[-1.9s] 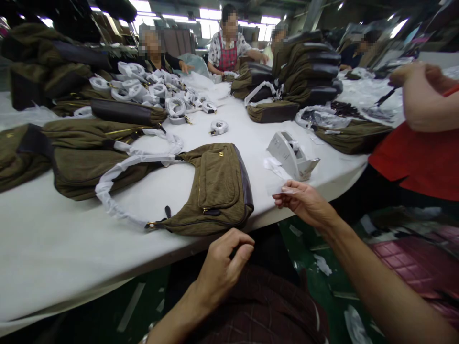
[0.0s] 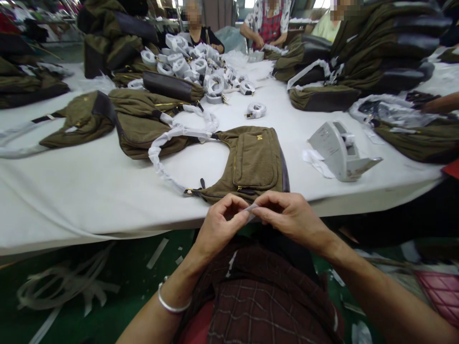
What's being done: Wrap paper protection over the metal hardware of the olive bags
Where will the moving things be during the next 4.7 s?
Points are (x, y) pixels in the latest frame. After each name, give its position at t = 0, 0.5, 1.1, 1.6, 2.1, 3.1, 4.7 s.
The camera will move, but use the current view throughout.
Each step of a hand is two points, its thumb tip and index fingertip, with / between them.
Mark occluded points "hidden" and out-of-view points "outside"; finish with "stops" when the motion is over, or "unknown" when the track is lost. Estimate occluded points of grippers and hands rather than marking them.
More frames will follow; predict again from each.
small white paper piece: (250, 210) (228, 202) (222, 187) (223, 191) (231, 187) (240, 180) (236, 185)
left hand: (251, 213)/(249, 213) (228, 202)/(228, 209) (223, 188)/(223, 196) (219, 195)/(220, 198) (230, 192)/(229, 192) (234, 176)/(236, 178) (234, 185)/(233, 187)
right hand: (254, 211)/(253, 213) (242, 189)/(236, 190) (239, 191)/(239, 192) (237, 191)/(236, 190) (239, 194)/(234, 190) (239, 186)/(245, 185) (244, 189)/(244, 193)

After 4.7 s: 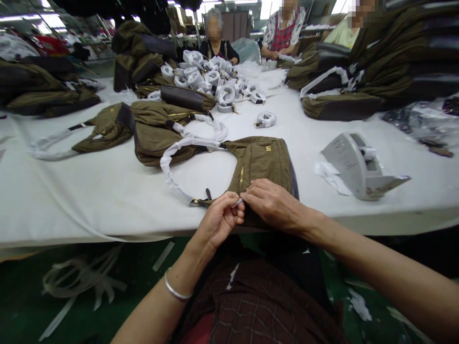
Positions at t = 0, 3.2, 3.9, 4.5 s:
small white paper piece: (239, 201) (244, 202) (243, 218) (244, 222)
left hand: (238, 199)/(237, 200) (251, 205)/(242, 210) (242, 223)/(240, 231) (245, 228)/(244, 235)
right hand: (248, 203)/(248, 206) (398, 199)/(405, 208) (249, 224)/(256, 230) (244, 225)/(256, 232)

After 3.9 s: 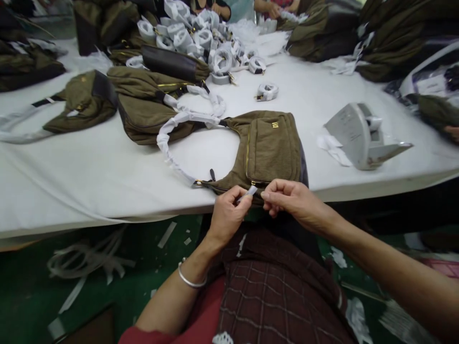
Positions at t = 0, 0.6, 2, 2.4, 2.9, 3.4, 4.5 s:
olive shoulder bag with paper-wrapped strap: (268, 153) (268, 153) (268, 153) (268, 153) (268, 153) (264, 148) (256, 177)
small white paper piece: (252, 191) (254, 194) (251, 187) (248, 186) (247, 181) (242, 189) (211, 185)
left hand: (251, 196)/(249, 204) (255, 200)/(253, 207) (247, 193)/(250, 202) (249, 187)/(249, 196) (247, 186)/(247, 191) (247, 181)/(246, 193) (222, 188)/(220, 193)
right hand: (262, 194)/(267, 201) (255, 196)/(266, 203) (263, 192)/(251, 176) (258, 186)/(253, 190) (265, 183)/(257, 181) (248, 179)/(246, 181) (307, 139)/(304, 139)

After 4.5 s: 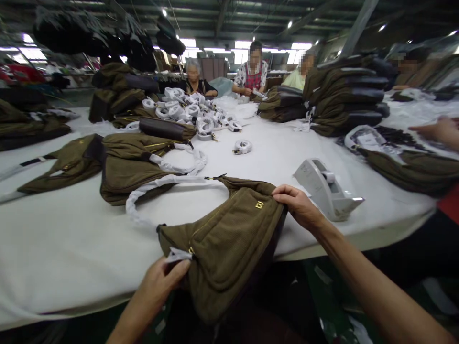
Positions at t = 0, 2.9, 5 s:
olive shoulder bag with paper-wrapped strap: (231, 239) (233, 177) (219, 220)
right hand: (274, 197)/(274, 196) (273, 227)/(270, 229) (283, 221)/(277, 218)

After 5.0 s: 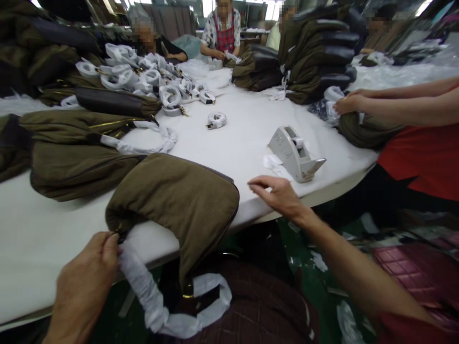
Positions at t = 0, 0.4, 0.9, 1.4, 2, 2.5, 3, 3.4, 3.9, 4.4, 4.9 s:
olive shoulder bag with paper-wrapped strap: (183, 199) (194, 195) (228, 190) (230, 193) (223, 191) (223, 191) (223, 191) (190, 190) (195, 201) (180, 211) (142, 233)
small white paper piece: hidden (277, 169) hidden hidden (285, 147) (211, 205) (174, 209) (165, 206) (145, 206) (132, 214) (129, 217)
left hand: (118, 238)/(117, 243) (139, 223)/(142, 221) (169, 213)/(171, 213) (171, 214)/(168, 212) (181, 203)/(184, 206) (212, 209)/(210, 213) (170, 210)/(173, 213) (169, 209)/(170, 219) (148, 207)/(152, 215) (132, 219)/(132, 225) (130, 222)/(131, 224)
right hand: (253, 190)/(248, 188) (282, 163)/(280, 161) (278, 162)/(278, 165) (270, 164)/(272, 167) (284, 146)/(284, 150) (211, 212)/(213, 208) (181, 206)/(179, 206) (184, 189)/(179, 190) (174, 192)/(157, 192) (157, 204)/(156, 194) (147, 212)/(139, 211)

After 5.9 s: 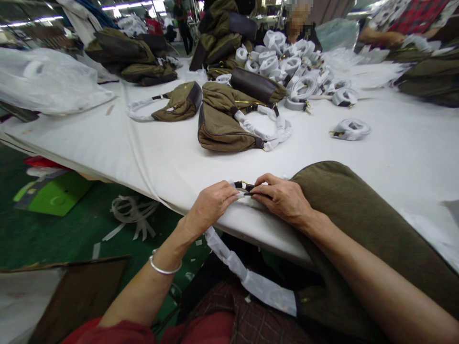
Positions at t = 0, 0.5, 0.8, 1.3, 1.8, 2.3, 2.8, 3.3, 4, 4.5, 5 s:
olive shoulder bag with paper-wrapped strap: (351, 239) (354, 240) (359, 243) (358, 244) (361, 245) (364, 251) (366, 252) (365, 249) (364, 252) (352, 242) (352, 242)
small white paper piece: (241, 194) (246, 196) (248, 197) (252, 200) (251, 200) (250, 199) (249, 197) (249, 210) (257, 216) (254, 214) (260, 215)
left hand: (238, 197)/(241, 196) (242, 199)/(244, 197) (252, 198)/(250, 197) (251, 203)/(250, 205) (259, 200)/(261, 203) (248, 201)/(250, 204) (251, 199)/(244, 195) (245, 207)/(245, 209) (260, 220)/(257, 228) (264, 221)/(253, 226) (270, 225)/(254, 223)
right hand: (255, 195)/(251, 193) (254, 196)/(251, 195) (259, 200)/(250, 189) (263, 198)/(254, 189) (258, 201)/(253, 197) (256, 200)/(255, 201) (257, 199)/(253, 201) (258, 207)/(254, 208) (276, 214)/(265, 204) outside outside

